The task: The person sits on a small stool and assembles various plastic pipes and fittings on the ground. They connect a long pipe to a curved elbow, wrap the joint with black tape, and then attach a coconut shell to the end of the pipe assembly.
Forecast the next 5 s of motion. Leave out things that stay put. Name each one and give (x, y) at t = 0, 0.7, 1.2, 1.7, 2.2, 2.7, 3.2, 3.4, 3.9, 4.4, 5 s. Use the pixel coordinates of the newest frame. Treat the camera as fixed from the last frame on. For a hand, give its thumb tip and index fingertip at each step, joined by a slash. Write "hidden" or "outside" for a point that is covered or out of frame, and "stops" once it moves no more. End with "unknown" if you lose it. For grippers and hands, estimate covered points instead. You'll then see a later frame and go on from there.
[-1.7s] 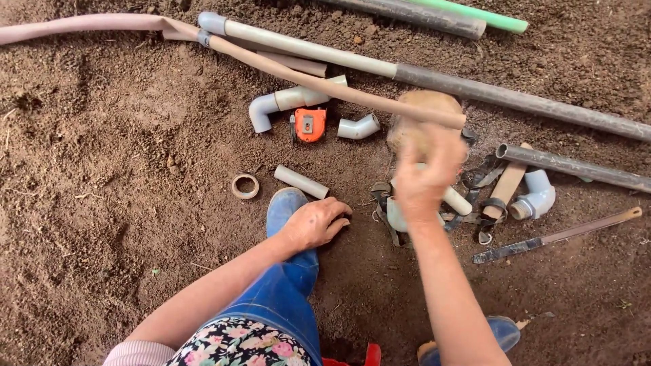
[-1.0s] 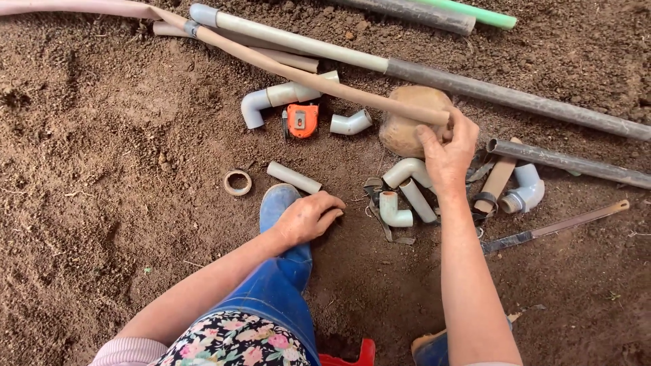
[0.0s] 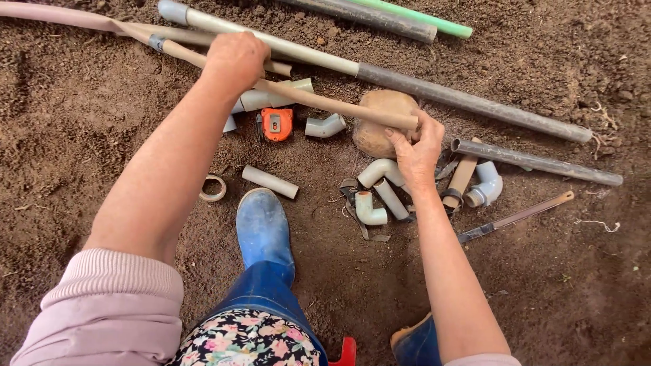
long pink and tan hose: (163, 45) (162, 49) (158, 57) (165, 73) (165, 73) (177, 68) (175, 67) (176, 64) (170, 58) (163, 56) (175, 73)
medium-length tan hose: (203, 40) (218, 41) (214, 41) (248, 19) (482, 89) (502, 147) outside outside (593, 166) (569, 161) (567, 164)
short tan tube: (273, 67) (273, 67) (259, 42) (319, 46) (445, 115) (507, 149) hidden hidden hidden hidden (511, 175)
left hand: (256, 65)/(254, 66) (239, 51)/(248, 41) (246, 50)/(244, 48) (300, 49)/(332, 39) (473, 146)/(476, 139) (375, 125)/(389, 94) (367, 135)/(367, 120) (367, 138)/(367, 126) (365, 128)/(364, 127) (365, 129)/(380, 106) (373, 155)/(369, 138)
right hand: (387, 131)/(413, 110) (388, 133)/(412, 111) (385, 135)/(408, 112) (520, 207)/(526, 162) (464, 178)/(482, 112) (502, 168)/(505, 144) (546, 132)/(532, 143) (503, 145)/(499, 147) (478, 147)/(481, 137) (470, 149)/(472, 140) (441, 149)/(443, 138)

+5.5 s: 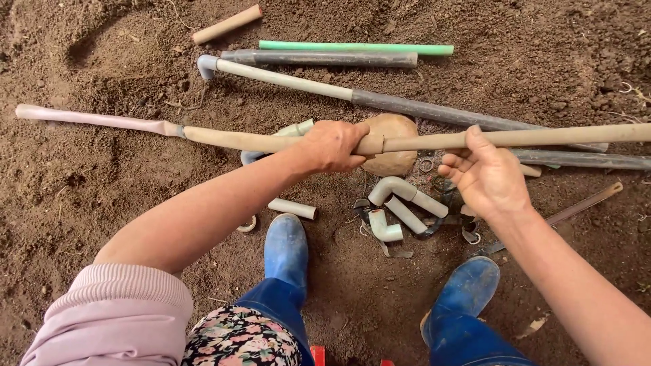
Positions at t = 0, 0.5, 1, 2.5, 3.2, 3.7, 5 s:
long pink and tan hose: (193, 133) (185, 139) (182, 145) (195, 131) (178, 129) (182, 126) (176, 130)
medium-length tan hose: (488, 139) (422, 154) (392, 175) (404, 172) (376, 159) (384, 147) (393, 147)
left hand: (358, 163)/(355, 146) (353, 163)/(355, 149) (353, 178)/(365, 182) (297, 161)/(297, 146) (340, 164)/(339, 154) (342, 158)/(352, 132) (329, 159)/(339, 146)
right hand: (475, 128)/(460, 138) (415, 182)/(420, 171) (426, 194)/(435, 189) (430, 189)/(432, 175) (430, 175)/(429, 165) (467, 182)/(471, 178) (510, 142)/(516, 140)

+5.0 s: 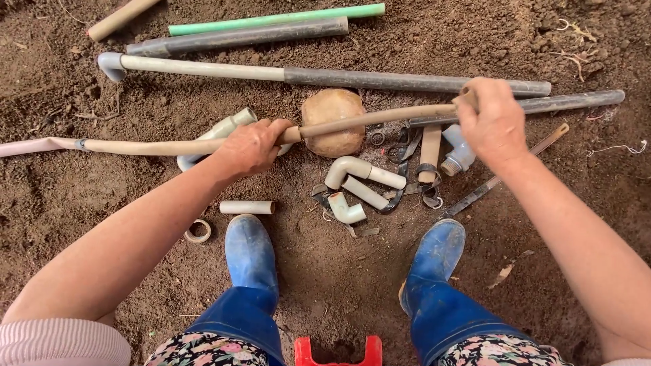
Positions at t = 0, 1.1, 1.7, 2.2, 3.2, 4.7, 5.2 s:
long pink and tan hose: (94, 145) (83, 150) (98, 153) (98, 153) (98, 153) (120, 160) (131, 167)
medium-length tan hose: (341, 124) hidden (445, 99) stops
dark gray pipe with socket end: (239, 37) (239, 37) (239, 37) (247, 45) (288, 84) (579, 86) (524, 119)
thin green pipe: (277, 18) (277, 18) (277, 18) (283, 24) (317, 80) (525, 227) (525, 227)
left hand: (278, 147)/(287, 132) (291, 143)/(284, 132) (256, 89)/(250, 86) (248, 57)/(249, 22) (355, 114)/(361, 111) (313, 147)/(295, 139) (321, 161)/(309, 142)

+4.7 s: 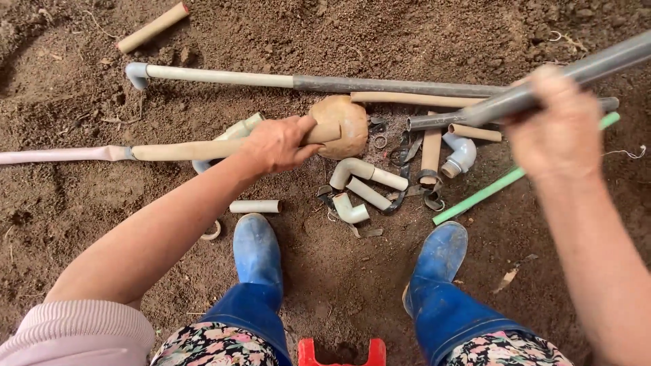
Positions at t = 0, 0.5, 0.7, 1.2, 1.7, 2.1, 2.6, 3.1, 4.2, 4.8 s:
long pink and tan hose: (142, 153) (153, 158) (155, 155) (144, 160) (136, 158) (135, 160) (132, 164) (130, 158) stops
dark gray pipe with socket end: (570, 77) (520, 110) (507, 114) (431, 146) (462, 170) (457, 169) (461, 177) stops
left hand: (321, 146)/(304, 139) (328, 159)/(317, 141) (346, 164)/(335, 133) (335, 175)/(329, 157) (327, 177)/(321, 157) (328, 182)/(323, 157) (329, 184)/(321, 164) (326, 168)/(319, 144) (322, 177)/(315, 157) (313, 158)/(317, 159)
right hand: (522, 81)/(538, 89) (422, 127)/(420, 128) (409, 132)/(403, 138) (388, 178)/(392, 154) (410, 175)/(397, 151) (406, 176)/(393, 148) (403, 183)/(388, 154) (402, 182)/(390, 153) (400, 179)/(387, 152) (395, 178)/(385, 152)

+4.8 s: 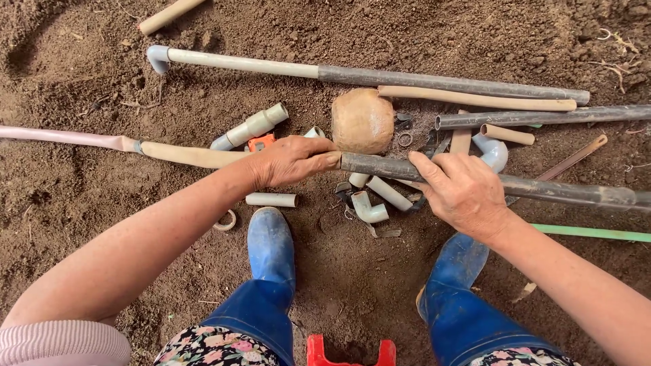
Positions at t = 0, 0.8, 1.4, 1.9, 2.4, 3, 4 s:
dark gray pipe with socket end: (498, 184) (498, 163) (502, 169) (498, 173) (497, 185) (493, 195) (500, 206)
left hand: (336, 155)/(338, 156) (341, 145)/(344, 132) (345, 161)/(333, 145) (344, 173)/(329, 154) (346, 170)/(334, 150) (336, 175)/(332, 153) (340, 181)/(329, 170)
right hand: (419, 180)/(411, 153) (423, 156)/(419, 136) (421, 164)/(424, 144) (419, 167)/(422, 148) (411, 177)/(409, 156) (413, 189)/(409, 167) (417, 202)/(426, 180)

